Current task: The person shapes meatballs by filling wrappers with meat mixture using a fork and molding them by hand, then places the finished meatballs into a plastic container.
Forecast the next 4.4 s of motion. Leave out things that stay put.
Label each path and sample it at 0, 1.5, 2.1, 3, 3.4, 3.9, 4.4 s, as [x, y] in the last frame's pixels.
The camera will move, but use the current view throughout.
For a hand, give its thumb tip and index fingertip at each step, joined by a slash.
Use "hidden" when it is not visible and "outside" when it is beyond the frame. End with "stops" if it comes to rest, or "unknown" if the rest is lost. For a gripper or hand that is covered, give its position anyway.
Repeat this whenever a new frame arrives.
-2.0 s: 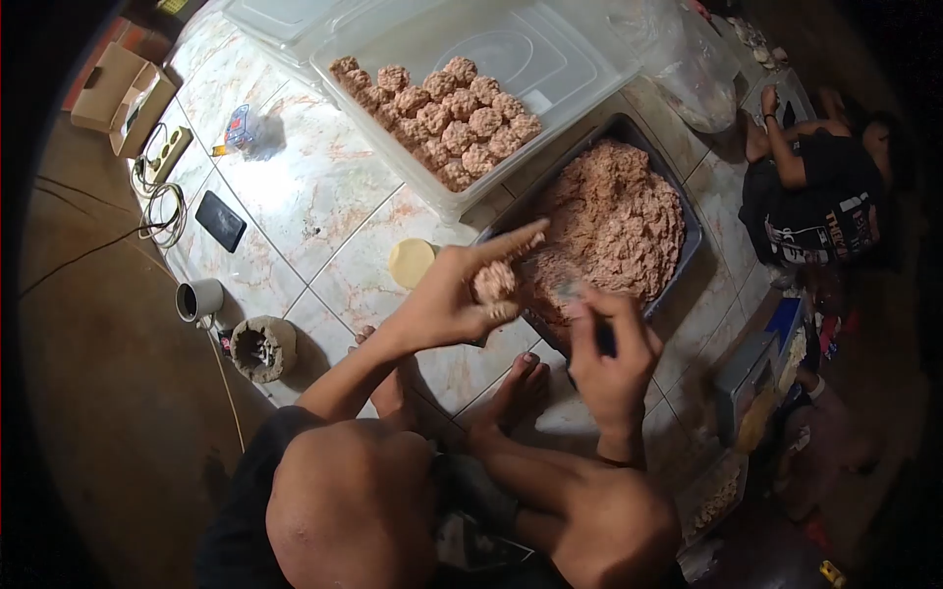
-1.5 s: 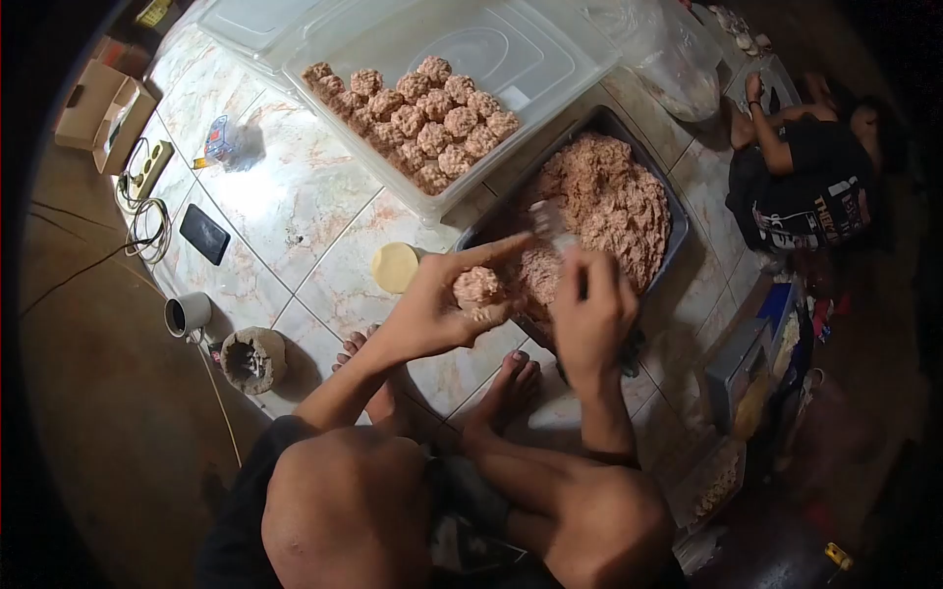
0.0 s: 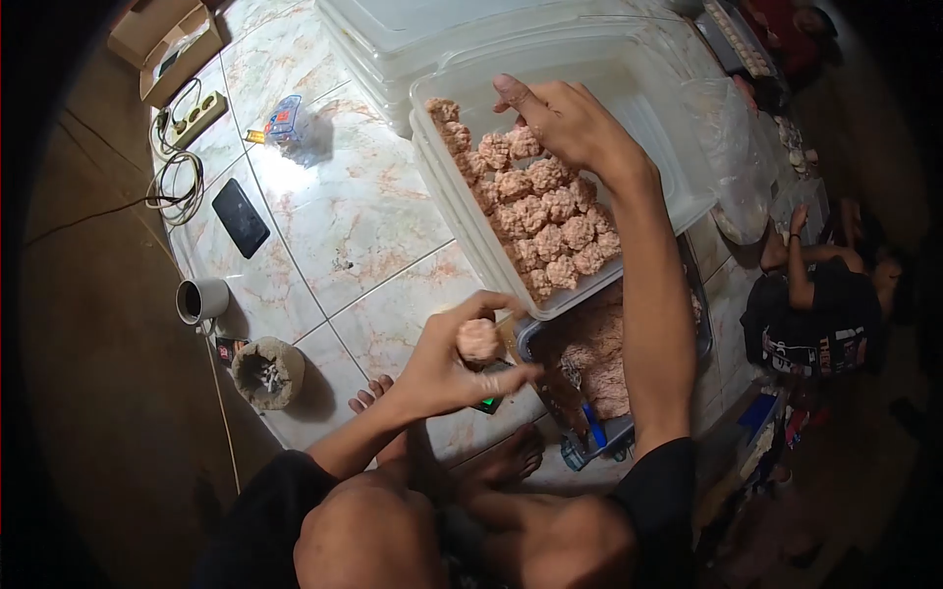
metal fork with blue handle: [588, 414] [588, 414] [584, 400] [605, 378] [617, 365] [641, 415] [600, 415]
wrapped pink meatball: [477, 340] [551, 135] stops
wrapped pink meatball: hidden hidden [460, 344] [521, 381] [509, 347] [536, 336] [562, 367]
left hand: [529, 360]/[502, 354] [466, 351]/[469, 339] [450, 307]/[459, 298] [523, 355]/[543, 353] [509, 324]/[524, 313] [576, 336]/[564, 335] [551, 321]/[595, 355]
right hand: [494, 83]/[534, 128] [585, 103]/[602, 94] [575, 404]/[581, 399] [588, 354]/[582, 354] [608, 357]/[600, 366] [632, 413]/[629, 410] [592, 410]/[592, 402]

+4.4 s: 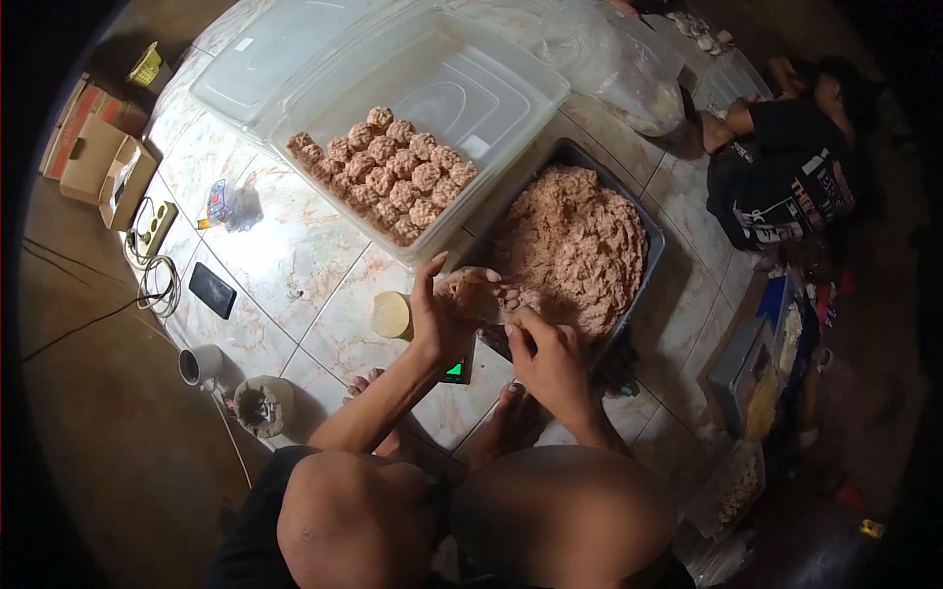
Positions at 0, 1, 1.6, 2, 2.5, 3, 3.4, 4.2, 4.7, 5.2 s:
metal fork with blue handle: [504, 324] [577, 299] [543, 344] [540, 342] [555, 343] [567, 332] [582, 318] [530, 328] [530, 316] [536, 322]
wrapped pink meatball: [460, 296] [505, 278] [506, 310] [505, 301] [485, 282] [489, 293] [501, 275] [494, 294] [501, 284] [499, 292]
left hand: [427, 257]/[490, 274] [517, 291]/[515, 253] [535, 326]/[518, 303] [550, 336]/[522, 299] [530, 305]/[506, 244] [535, 315]/[517, 277] [536, 309]/[519, 274] [537, 326]/[512, 291] [510, 304]/[514, 279] [514, 298]/[500, 281]
right hand: [511, 329]/[511, 321] [566, 308]/[559, 301] [545, 338]/[535, 332] [533, 346]/[531, 347] [553, 344]/[550, 337] [563, 340]/[560, 329] [584, 329]/[585, 328] [532, 347]/[534, 342] [542, 321]/[550, 329] [549, 324]/[558, 336]

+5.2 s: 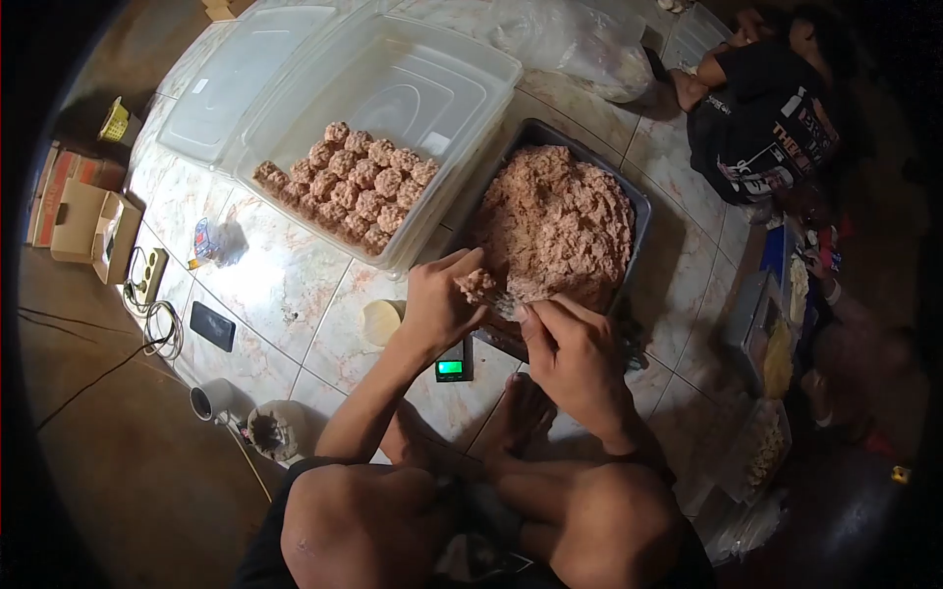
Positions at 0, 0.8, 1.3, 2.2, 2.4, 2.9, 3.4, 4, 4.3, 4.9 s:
metal fork with blue handle: [516, 311] [532, 323] [598, 285] [529, 315] [529, 315] [529, 313] [529, 313] [529, 294] [526, 263] [510, 271]
wrapped pink meatball: [476, 286] [484, 305] [490, 293] [477, 305] [497, 310] [294, 142] [291, 150] [288, 160] stops
wrapped pink meatball: hidden hidden hidden hidden hidden hidden [354, 330] [418, 313] stops
left hand: [493, 289]/[475, 274] [490, 315]/[486, 303] [504, 306]/[493, 282] [506, 337]/[481, 306] [464, 365]/[420, 236] [397, 334]/[384, 320] [369, 323]/[361, 318] [408, 286]/[427, 282] stops
right hand: [525, 311]/[537, 323] [535, 320]/[545, 321] [604, 280]/[609, 280] [508, 329]/[512, 277] [476, 334]/[454, 286] [246, 136]/[291, 134] [247, 154]/[248, 127] [542, 307]/[543, 305] [529, 276]/[534, 276] [476, 291]/[481, 288]

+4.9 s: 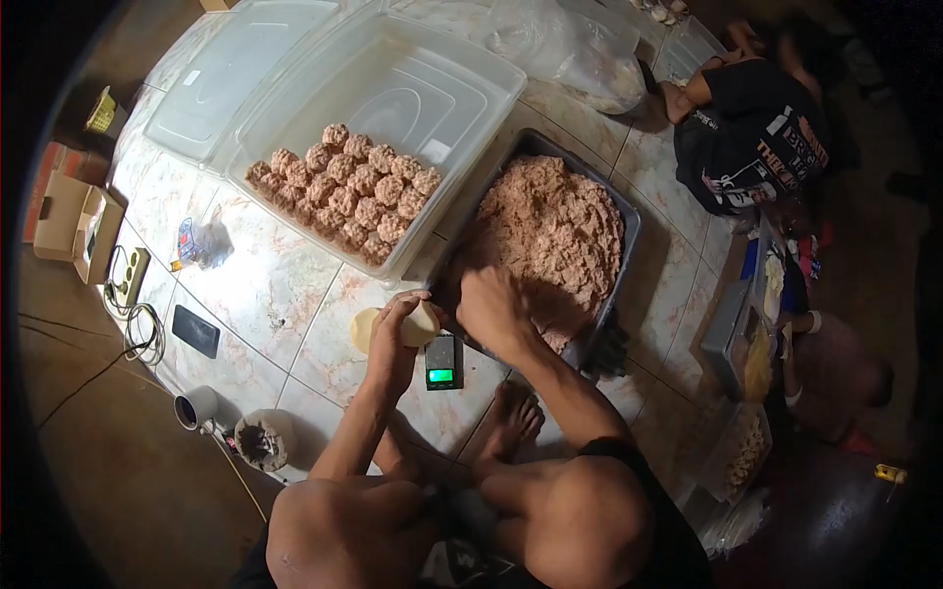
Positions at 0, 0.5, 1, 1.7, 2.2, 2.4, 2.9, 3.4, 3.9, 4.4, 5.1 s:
metal fork with blue handle: [508, 283] [494, 290] [514, 319] [465, 323] [485, 269] [457, 326] [469, 331] [551, 316] [509, 343] [532, 353] [526, 375]
wrapped pink meatball: [418, 324] [410, 316] [429, 297] [431, 310] [398, 301] [424, 303] [436, 314] [484, 347] [468, 329] [446, 297] [454, 324]
left hand: [411, 296]/[425, 291] [396, 289]/[411, 283] [450, 282]/[446, 281] [381, 277]/[447, 282] [364, 280]/[406, 269] [372, 274]/[435, 268] [374, 278]/[453, 287] [450, 326]/[489, 307] [489, 344]/[476, 308] [506, 330]/[467, 283] [505, 343]/[476, 306]
right hand: [471, 301]/[476, 297] [496, 291]/[500, 299] [523, 329]/[524, 329] [478, 331]/[484, 329] [496, 279]/[502, 279] [471, 334]/[472, 331] [480, 340]/[483, 334] [509, 322]/[510, 328] [501, 338]/[495, 328] [536, 343]/[530, 334] [505, 357]/[500, 354]

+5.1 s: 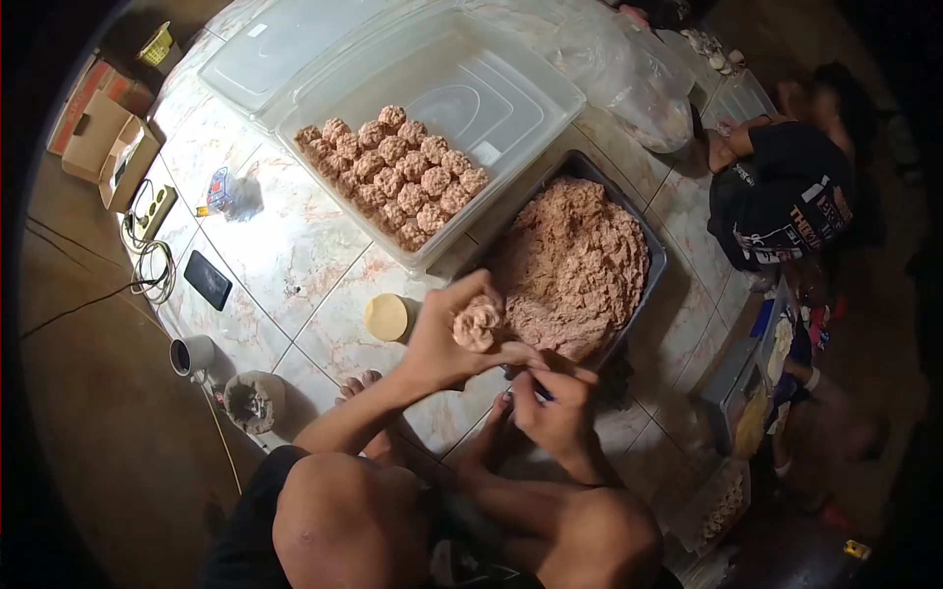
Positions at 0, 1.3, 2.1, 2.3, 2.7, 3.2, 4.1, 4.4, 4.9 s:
metal fork with blue handle: [539, 387] [544, 340] [519, 352] [512, 350] [523, 358] [518, 366] [544, 340] [551, 352] [556, 355]
wrapped pink meatball: [477, 324] [484, 306] [493, 322] [488, 318] [491, 327] [483, 350] [463, 335] [513, 327] [445, 145]
left hand: [523, 353]/[503, 311] [491, 310]/[483, 296] [487, 343]/[481, 319] [501, 332]/[474, 310] [502, 339]/[503, 312] [515, 373]/[499, 353] [502, 341]/[486, 306] [540, 392]/[505, 260] [419, 330]/[404, 312]
right hand: [520, 366]/[516, 362] [554, 339]/[559, 345] [520, 351]/[530, 356] [527, 355]/[532, 355] [526, 355]/[533, 353] [528, 365]/[535, 363] [539, 348]/[539, 320] [506, 361]/[534, 270] [418, 158]/[428, 126]

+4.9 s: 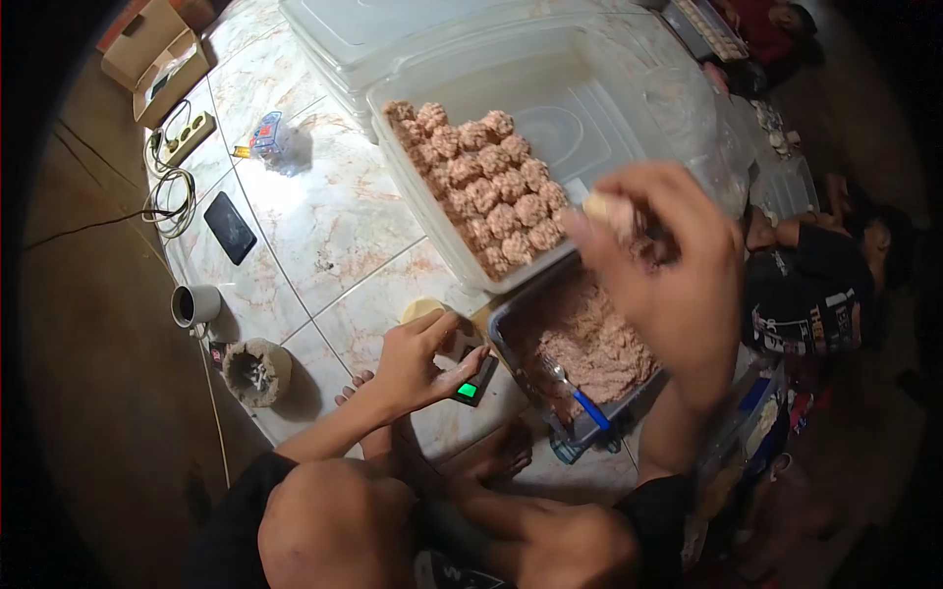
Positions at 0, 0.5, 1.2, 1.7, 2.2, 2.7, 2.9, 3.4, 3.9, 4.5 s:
metal fork with blue handle: [579, 398] [579, 398] [579, 398] [587, 369] [588, 365] [589, 360] [632, 395] [581, 390] [560, 384] hidden
wrapped pink meatball: [611, 216] [428, 96] stops
round pale dumpling wrapper: hidden hidden [414, 312] [506, 341] [493, 348] [498, 342] [529, 338] [518, 338] [530, 358] [501, 327]
left hand: [479, 358]/[465, 335] [436, 345]/[436, 331] [399, 293]/[403, 299] [514, 314]/[525, 310] [495, 325]/[505, 316] [506, 318]/[521, 315] [534, 310]/[541, 305] [550, 342]/[547, 337] [517, 302]/[559, 336] [492, 299]/[510, 296]
right hand: [585, 221]/[604, 191] [450, 28]/[459, 76] [602, 162]/[628, 158] [596, 395]/[599, 380] [559, 362]/[556, 368] [600, 378]/[595, 369] [629, 411]/[632, 384] [591, 410]/[590, 394] [571, 405]/[570, 391] [574, 368]/[573, 363]

